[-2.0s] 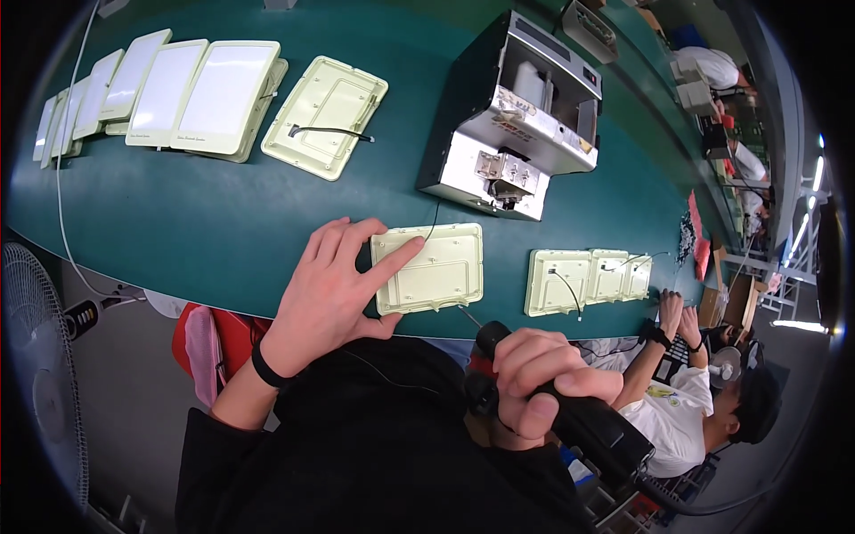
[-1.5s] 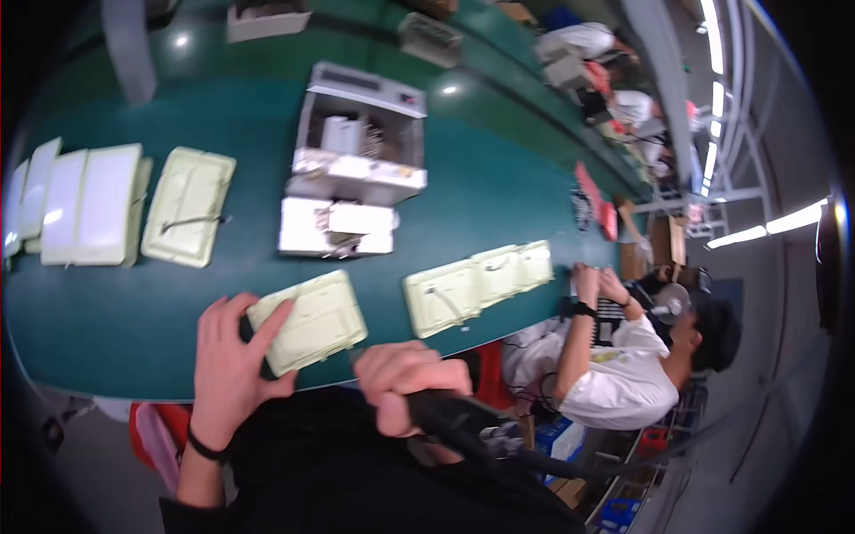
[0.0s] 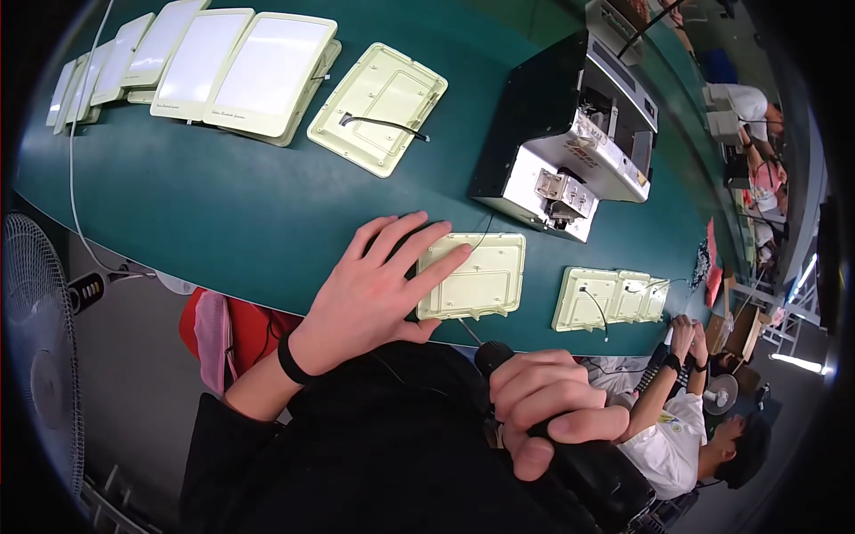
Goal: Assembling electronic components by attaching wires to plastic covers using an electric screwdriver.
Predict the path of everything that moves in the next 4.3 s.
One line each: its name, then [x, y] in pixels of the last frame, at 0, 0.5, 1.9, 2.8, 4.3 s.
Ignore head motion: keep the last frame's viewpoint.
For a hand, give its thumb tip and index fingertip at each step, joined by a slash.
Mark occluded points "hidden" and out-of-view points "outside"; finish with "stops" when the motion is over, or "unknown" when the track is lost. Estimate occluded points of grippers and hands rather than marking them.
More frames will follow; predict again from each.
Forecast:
black electric screwdriver: [568, 447] [554, 450] [632, 394] [634, 373] [637, 360]
pale green cover with white panel: [470, 275] [472, 276] [463, 283] [463, 267] [388, 88]
left hand: [429, 318]/[469, 249] [430, 321]/[471, 250] [426, 311]/[453, 275] [417, 292]/[472, 235] [354, 110]/[339, 44]
right hand: [519, 466]/[569, 421] [498, 454]/[544, 417] [590, 400]/[614, 381] [627, 377]/[633, 362] [626, 360]/[624, 336]

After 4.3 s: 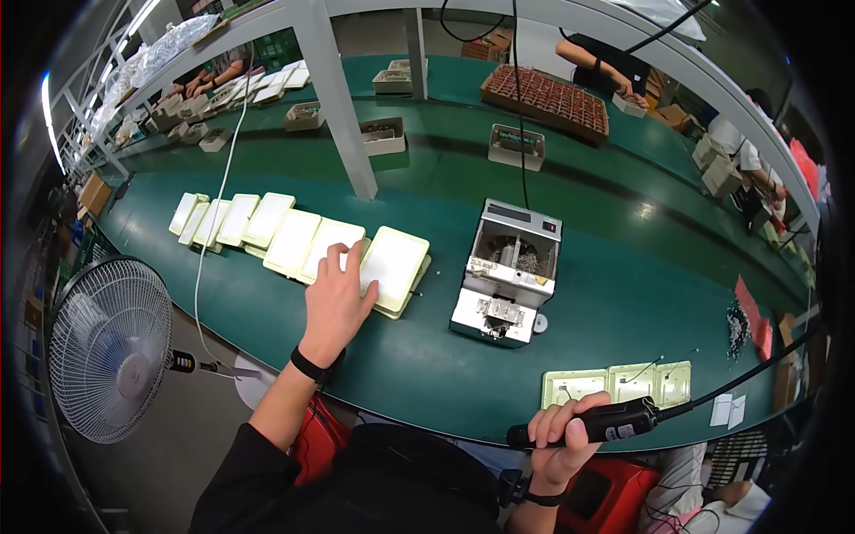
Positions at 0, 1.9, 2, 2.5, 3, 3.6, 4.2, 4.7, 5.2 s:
black electric screwdriver: [594, 423] [538, 374] [538, 374] [527, 360] [522, 359] [519, 360] [545, 374] [563, 390] [573, 409]
pale green cover with white panel: [391, 267] [450, 316] [451, 317] [455, 322] [458, 321] [461, 324] [430, 239] outside outside
left hand: [374, 281]/[361, 243] [452, 380]/[403, 281] [454, 381]/[405, 281] [451, 381]/[419, 283] [455, 373]/[439, 309] [452, 377]/[438, 307] [429, 312]/[388, 191] outside outside
right hand: [574, 422]/[580, 407] [477, 373]/[510, 357] [477, 373]/[512, 356] [472, 367]/[494, 346] [474, 358]/[492, 338] [475, 358]/[491, 337] [511, 367]/[534, 349] [536, 385]/[555, 369] [543, 404]/[559, 389]

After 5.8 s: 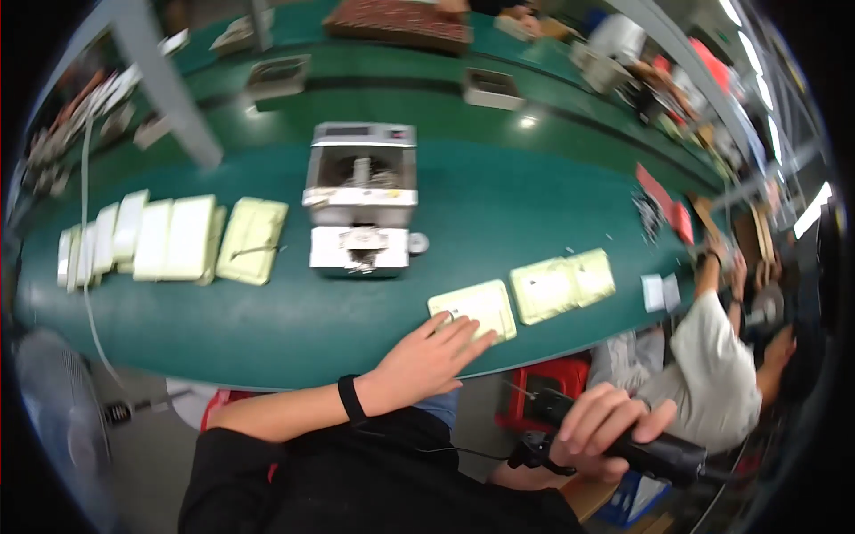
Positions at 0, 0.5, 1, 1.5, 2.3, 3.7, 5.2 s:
black electric screwdriver: [621, 438] [410, 254] [392, 292] [417, 292] [378, 227] [390, 248] [464, 319]
pale green cover with white panel: [473, 314] [390, 343] [399, 349] [396, 351] [402, 342] [400, 328] [374, 321]
left hand: [461, 375]/[483, 330] [373, 377]/[384, 350] [378, 381]/[386, 356] [377, 382]/[388, 359] [376, 378]/[387, 351] [373, 372]/[379, 344] [354, 371]/[367, 340]
right hand: [608, 470]/[633, 436] [378, 251]/[438, 203] [378, 289]/[403, 253] [389, 280]/[417, 258] [360, 195]/[387, 173] [382, 217]/[401, 191] [412, 299]/[439, 288]

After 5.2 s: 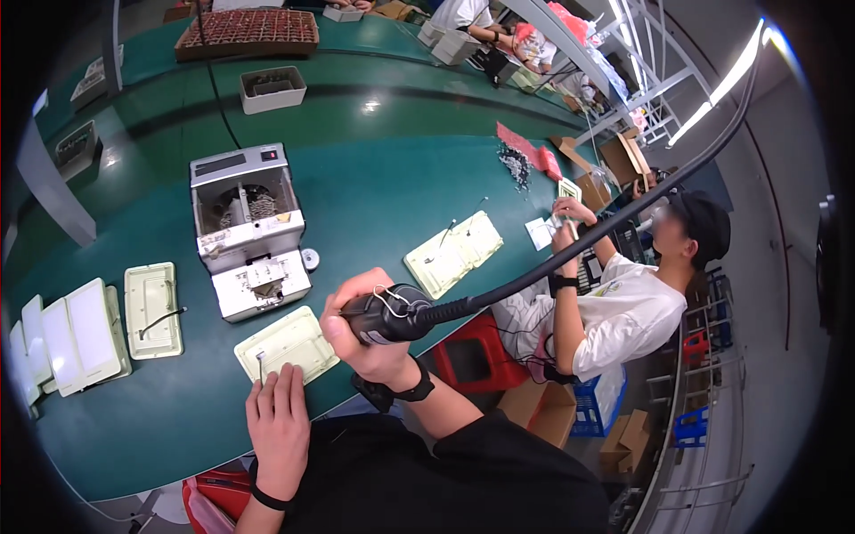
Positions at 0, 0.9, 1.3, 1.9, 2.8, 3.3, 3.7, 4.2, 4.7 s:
black electric screwdriver: [381, 316] [279, 387] [290, 371] [286, 392] [376, 307] [395, 372] [393, 363] [349, 311] [333, 334]
pale green cover with white panel: [287, 350] [296, 348] [300, 346] [305, 337] [302, 345] stops
left hand: [294, 406]/[292, 371] [299, 395]/[240, 341] [300, 395]/[247, 338] [266, 386]/[247, 357] [294, 388]/[264, 346] [291, 398]/[264, 348] [291, 392]/[263, 345] stops
right hand: [325, 316]/[347, 297] [261, 393]/[269, 344] [256, 383]/[266, 341] [242, 411]/[240, 375] [320, 308]/[348, 270] [369, 380]/[385, 344] [367, 370]/[386, 338] [327, 304]/[348, 252] [316, 311]/[318, 275]

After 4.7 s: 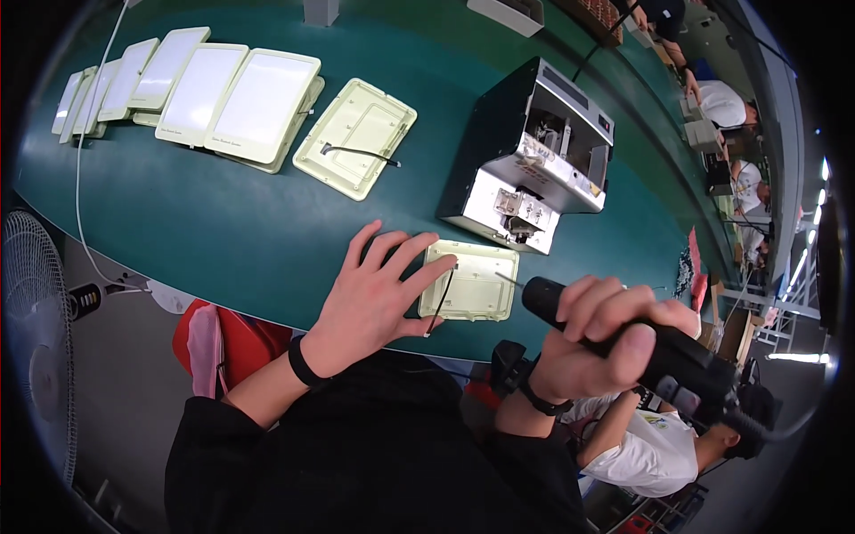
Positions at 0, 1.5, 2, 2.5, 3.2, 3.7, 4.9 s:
black electric screwdriver: [639, 350] [552, 399] [567, 410] [608, 403] [606, 401] [575, 385] [585, 366]
left hand: [431, 318]/[451, 260] [439, 300]/[440, 287] [434, 306]/[438, 300] [437, 311]/[438, 296] [417, 302]/[417, 297] [415, 313]/[422, 307] [485, 203]/[505, 189]
right hand: [646, 325]/[663, 297] [517, 410]/[546, 370] [528, 428]/[558, 385] [586, 415]/[598, 387] [595, 412]/[598, 382] [542, 382]/[559, 364] [561, 358]/[569, 346]

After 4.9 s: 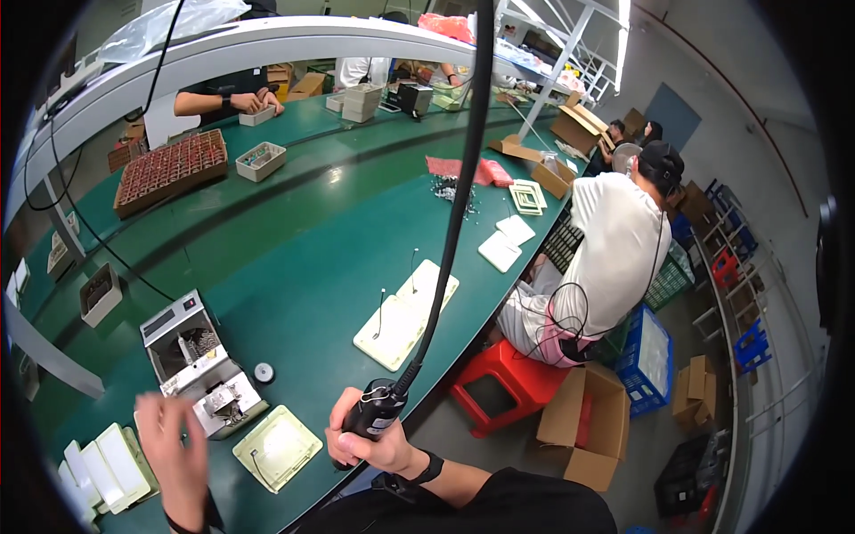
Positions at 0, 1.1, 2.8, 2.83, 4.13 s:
black electric screwdriver: [370, 417] [360, 410] [350, 419] [350, 418] [503, 455]
pale green cover with white panel: [278, 449] [164, 479] [140, 445] [139, 447] [100, 480]
pale green cover with black cable: [154, 445] [154, 445] [154, 433] [154, 434] [113, 474]
left hand: [198, 424]/[191, 411] [161, 502]/[170, 458] [183, 454]/[169, 439] [182, 455]/[167, 441] [436, 340]/[433, 305]
right hand: [334, 440]/[335, 425] [354, 407]/[353, 390] [338, 424]/[334, 403] [339, 424]/[334, 403] [492, 483]/[487, 454]

